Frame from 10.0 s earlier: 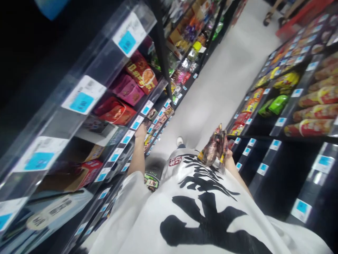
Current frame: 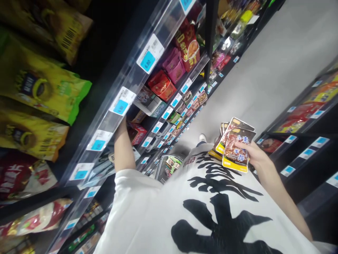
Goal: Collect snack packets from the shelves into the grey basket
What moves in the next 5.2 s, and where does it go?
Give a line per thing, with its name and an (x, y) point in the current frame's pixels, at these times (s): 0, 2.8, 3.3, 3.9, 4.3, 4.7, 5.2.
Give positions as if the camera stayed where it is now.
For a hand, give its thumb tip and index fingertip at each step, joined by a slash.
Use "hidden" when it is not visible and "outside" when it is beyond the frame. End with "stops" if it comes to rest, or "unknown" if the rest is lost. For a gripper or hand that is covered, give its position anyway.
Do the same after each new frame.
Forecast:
brown and yellow snack packets: (234, 145) (231, 142) (214, 144) (208, 148) (210, 144) (210, 144) (207, 142)
right hand: (232, 144)/(232, 136) (231, 143)/(229, 134) (221, 144)/(216, 143) (211, 152)/(210, 137) (217, 145)/(218, 134) (216, 147)/(216, 137) (202, 144)/(202, 137)

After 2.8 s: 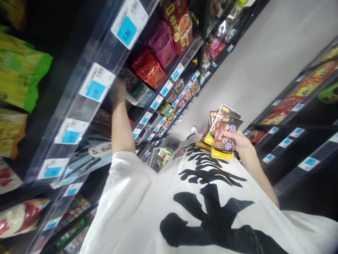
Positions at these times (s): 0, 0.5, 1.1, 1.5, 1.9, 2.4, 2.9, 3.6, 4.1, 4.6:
brown and yellow snack packets: (222, 133) (206, 135) (199, 138) (201, 135) (201, 135) (199, 133) (206, 159) (213, 175) (188, 175) (120, 133)
right hand: (222, 134)/(220, 124) (212, 135)/(207, 134) (202, 143)/(201, 128) (208, 136)/(209, 125) (207, 137)/(207, 127) (193, 135)/(194, 127) (201, 152)/(198, 141) (223, 188)/(209, 167) (198, 176)/(191, 170) (126, 119)/(123, 116)

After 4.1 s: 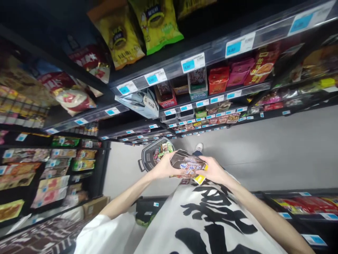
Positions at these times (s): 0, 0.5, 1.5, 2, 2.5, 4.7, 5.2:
brown and yellow snack packets: (189, 165) (170, 103) (179, 95) (183, 95) (182, 93) hidden hidden
left hand: (185, 172)/(186, 156) (164, 108)/(164, 99) unknown
right hand: (195, 172)/(192, 164) (177, 98)/(176, 95) (181, 107)/(180, 102) (181, 106)/(181, 100) (182, 108)/(180, 99) (171, 151)/(173, 146) (169, 149)/(172, 144)

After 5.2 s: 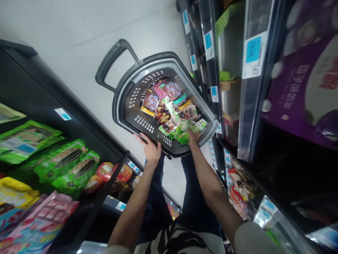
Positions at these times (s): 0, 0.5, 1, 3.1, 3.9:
green and white snack packets: (189, 130) (191, 137) (200, 157) outside outside
left hand: (159, 141)/(141, 133) (158, 143)/(142, 133) (172, 143)/(174, 137) outside outside
right hand: (187, 129)/(197, 129) (190, 135)/(199, 132) (202, 157)/(207, 149) outside outside

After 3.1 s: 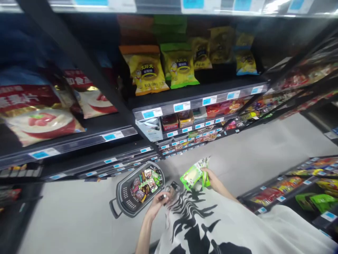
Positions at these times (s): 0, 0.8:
green and white snack packets: (195, 176) (219, 155)
left hand: (169, 196)/(169, 193) (218, 159)/(214, 156)
right hand: (200, 169)/(200, 170) (221, 150)/(219, 148)

